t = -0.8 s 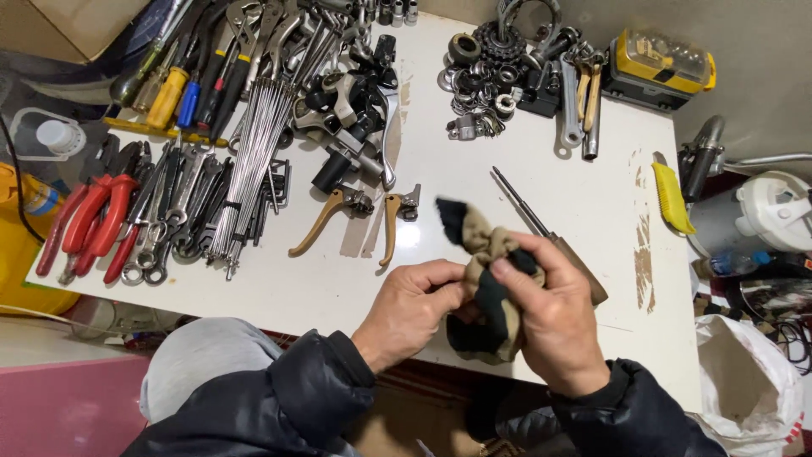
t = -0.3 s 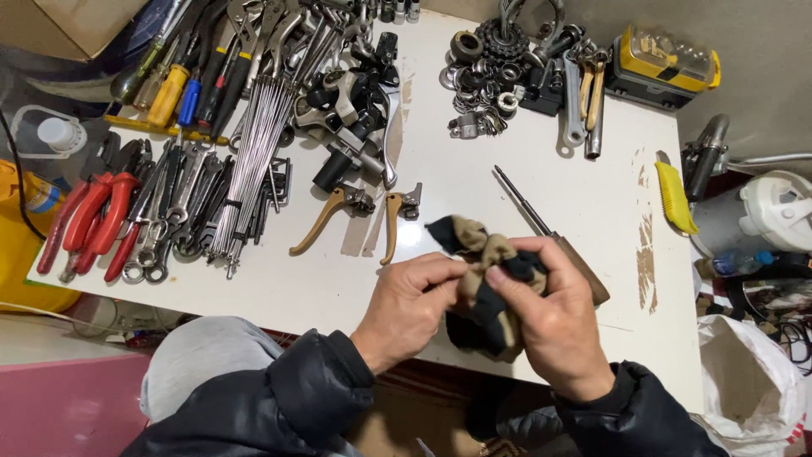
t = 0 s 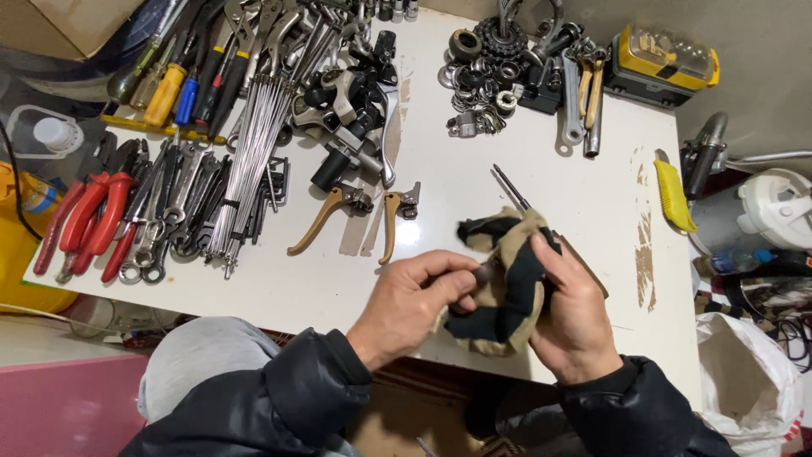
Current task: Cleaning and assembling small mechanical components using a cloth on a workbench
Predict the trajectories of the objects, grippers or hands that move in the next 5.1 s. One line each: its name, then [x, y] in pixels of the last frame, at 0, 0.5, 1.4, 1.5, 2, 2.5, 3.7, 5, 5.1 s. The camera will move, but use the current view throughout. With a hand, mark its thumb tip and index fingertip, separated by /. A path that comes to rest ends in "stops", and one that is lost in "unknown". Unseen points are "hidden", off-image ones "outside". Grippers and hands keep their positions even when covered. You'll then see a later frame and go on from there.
tan and black cloth: [502, 287] [504, 306] [495, 306] [497, 309] [491, 305] [495, 314] [480, 287] [493, 302] [490, 299]
left hand: [471, 280]/[483, 271] [476, 287]/[490, 289] [466, 280]/[478, 267] [475, 284]/[481, 263] [466, 280]/[476, 262] [472, 285]/[480, 269] [462, 283]/[473, 285] [461, 276]/[472, 266] [459, 270]/[471, 264]
right hand: [536, 237]/[507, 218] [509, 278]/[485, 242] [495, 285]/[502, 258] [502, 277]/[499, 255] [497, 280]/[506, 261] [500, 296]/[503, 270] [487, 284]/[491, 264] [492, 292]/[490, 267] [490, 291]/[493, 266]

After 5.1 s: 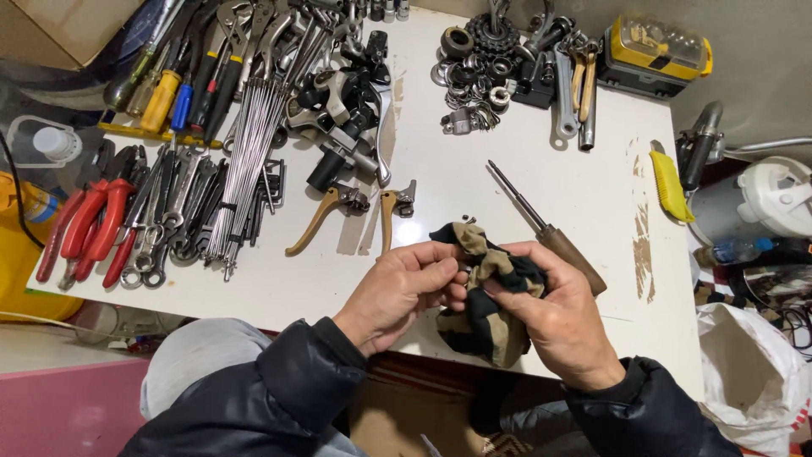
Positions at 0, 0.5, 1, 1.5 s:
small dark metal clamp ring: [463, 269] [452, 255] [433, 252] [435, 255]
left hand: [455, 266]/[468, 260] [447, 247]/[453, 236] [427, 246]/[438, 233] [436, 268]/[436, 237]
right hand: [486, 286]/[489, 262] [487, 283]/[491, 263] [525, 265]/[513, 279] [479, 339]/[474, 300]

